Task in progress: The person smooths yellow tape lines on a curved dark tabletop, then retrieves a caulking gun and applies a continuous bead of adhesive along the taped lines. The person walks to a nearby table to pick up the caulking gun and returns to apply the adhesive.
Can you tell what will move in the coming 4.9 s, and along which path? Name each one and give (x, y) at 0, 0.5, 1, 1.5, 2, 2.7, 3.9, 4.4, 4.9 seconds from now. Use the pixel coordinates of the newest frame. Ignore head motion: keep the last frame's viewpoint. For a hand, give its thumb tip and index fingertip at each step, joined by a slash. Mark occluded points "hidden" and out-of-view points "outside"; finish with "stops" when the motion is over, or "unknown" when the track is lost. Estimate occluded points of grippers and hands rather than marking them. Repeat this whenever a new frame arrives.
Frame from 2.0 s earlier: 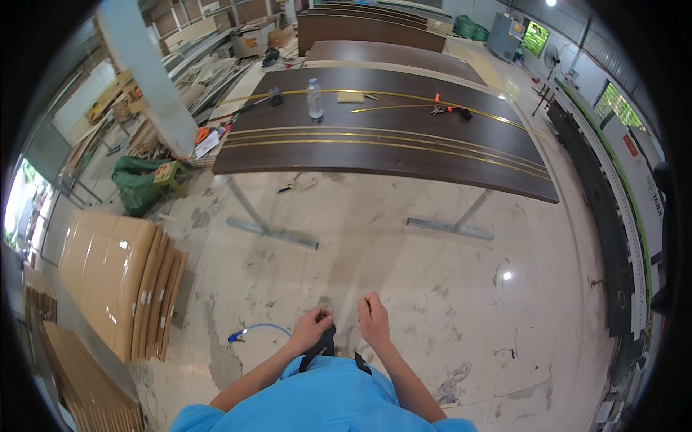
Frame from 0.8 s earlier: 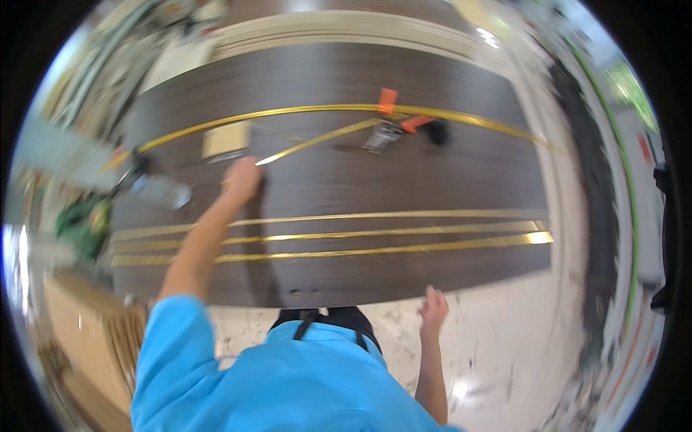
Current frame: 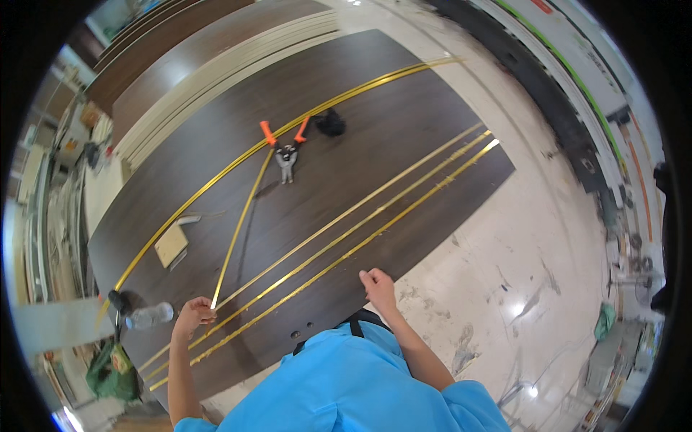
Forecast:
short gold trim strip: (242, 218) (222, 317) (189, 355) (173, 338) (174, 337) (172, 338) (174, 337) (175, 333) (164, 339)
left hand: (212, 308)/(211, 307) (226, 374)/(228, 371) (170, 370)/(164, 367) (164, 352)/(154, 352) (160, 349)/(151, 355) (160, 348)/(149, 355) (160, 349)/(149, 357) (160, 348)/(148, 357) (148, 352)/(140, 361)
right hand: (362, 273)/(365, 284) (278, 294)/(259, 282) (220, 335)/(207, 341) (186, 328)/(180, 329) (187, 327)/(181, 327) (186, 328)/(179, 329) (195, 318)/(184, 322) (200, 312)/(191, 315) (188, 328)/(177, 327)

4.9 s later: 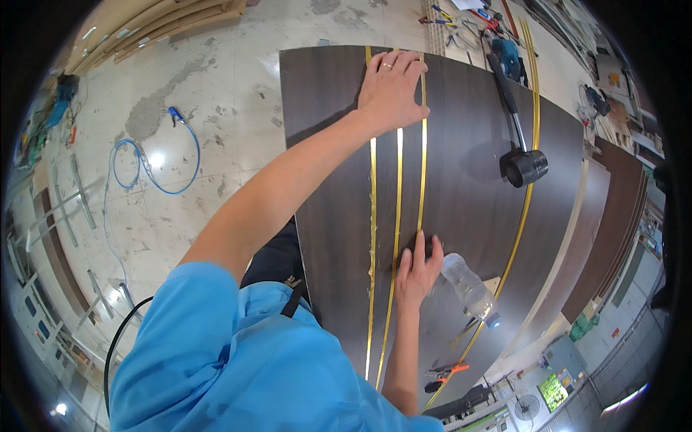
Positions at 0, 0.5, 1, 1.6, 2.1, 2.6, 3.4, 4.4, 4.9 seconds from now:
short gold trim strip: (423, 173) (423, 172) (419, 186) (413, 218) (413, 238) (412, 253) (415, 256) (414, 262) (416, 251)
left hand: (425, 105)/(423, 66) (425, 110)/(428, 67) (422, 109)/(427, 65) (397, 250)/(418, 238) (388, 273)/(410, 264) (388, 271)/(408, 262) (388, 269)/(408, 261) (388, 268)/(409, 260) (391, 273)/(410, 265)
right hand: (408, 253)/(421, 235) (410, 229)/(423, 211) (400, 282)/(411, 269) (394, 308)/(404, 300) (393, 314)/(401, 308) (387, 329)/(395, 324) (385, 325)/(398, 321) (387, 330)/(398, 326) (389, 324)/(400, 323)

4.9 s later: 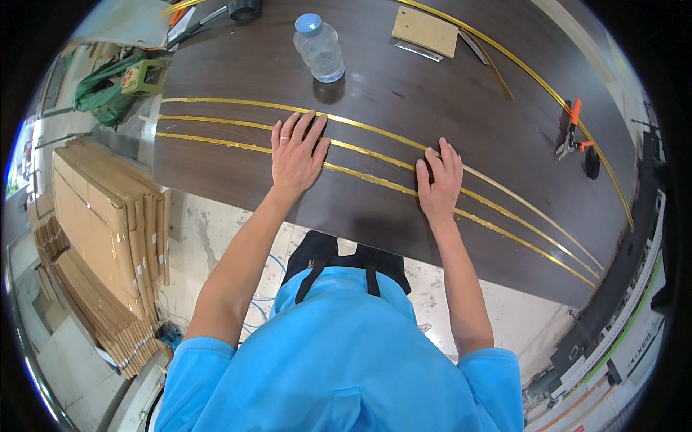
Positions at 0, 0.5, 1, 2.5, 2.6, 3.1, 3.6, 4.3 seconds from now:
short gold trim strip: (303, 110) (299, 106) (290, 105) (277, 110) (278, 110) (273, 108) (274, 106) (304, 110)
left hand: (328, 141)/(324, 117) (336, 138)/(331, 115) (336, 141)/(331, 119) (205, 121)/(195, 103) (205, 121)/(195, 103) (200, 118)/(186, 101) (203, 113)/(193, 101) (188, 94)/(189, 99)
right hand: (422, 164)/(430, 151) (426, 157)/(434, 148) (425, 160)/(434, 145) (435, 170)/(444, 154) (437, 171)/(445, 156) (440, 170)/(449, 154) (441, 166)/(451, 152) (442, 159)/(445, 156)

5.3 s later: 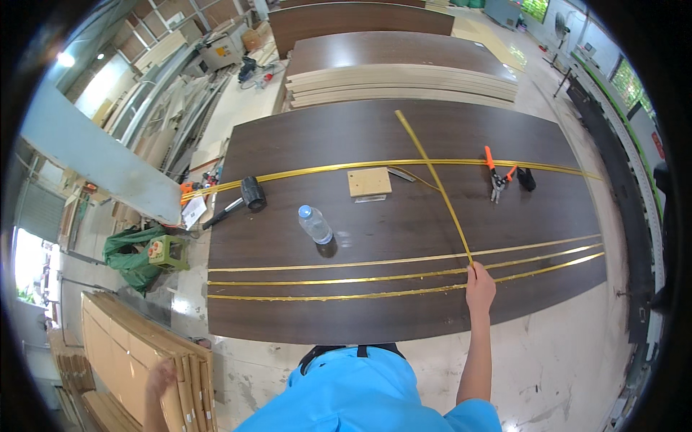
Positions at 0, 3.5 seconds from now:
left hand: (166, 358)/(173, 360) outside

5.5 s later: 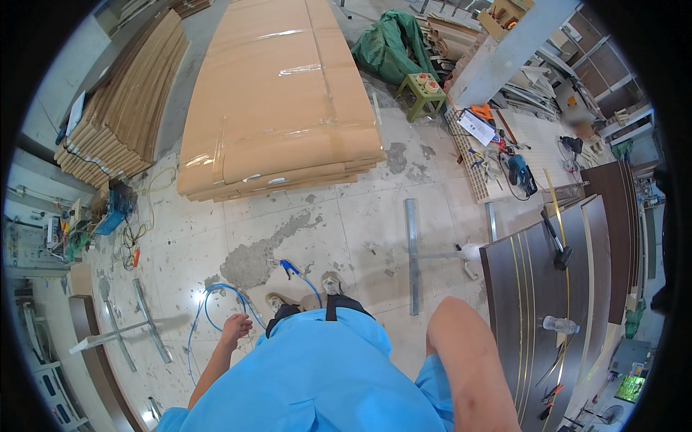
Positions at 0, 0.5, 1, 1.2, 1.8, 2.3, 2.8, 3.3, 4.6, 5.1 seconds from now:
left hand: (244, 314)/(248, 317) (245, 320)/(248, 322) (246, 318)/(249, 321) (248, 324)/(248, 326) (234, 327)/(237, 333) (178, 307)/(185, 312) (116, 285)/(120, 290) (100, 302)/(102, 303) (62, 260)/(64, 260) (68, 204)/(70, 208)

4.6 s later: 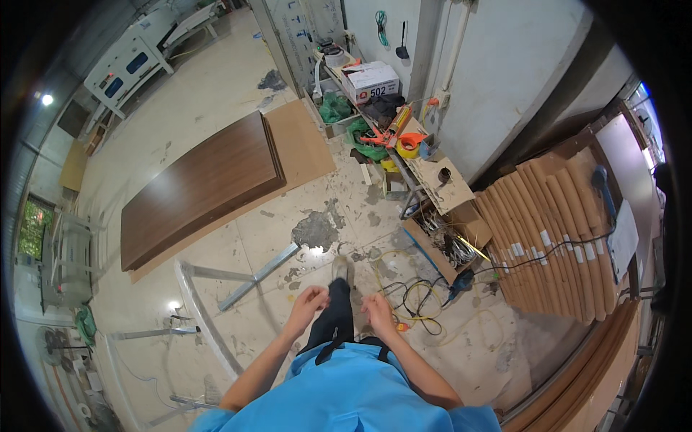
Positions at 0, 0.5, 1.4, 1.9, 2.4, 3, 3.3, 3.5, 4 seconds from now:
orange caulking gun: (393, 129) (393, 129) (387, 117) (375, 141) (382, 195) (347, 163) (321, 157) (314, 159) (336, 154)
left hand: (325, 293)/(328, 294) (403, 146)/(393, 145) (385, 122)/(385, 124) (371, 144)/(377, 151) (373, 201)/(375, 203) (345, 171)/(347, 174) (323, 165)/(322, 167) (319, 166)/(316, 171) (341, 161)/(337, 164)
right hand: (365, 300)/(363, 305) (390, 302)/(388, 307) (377, 275)/(373, 278) (381, 287)/(376, 289) (383, 342)/(381, 342) (420, 236)/(415, 243) (384, 152)/(390, 155) (378, 124)/(388, 126) (382, 125)/(381, 127)

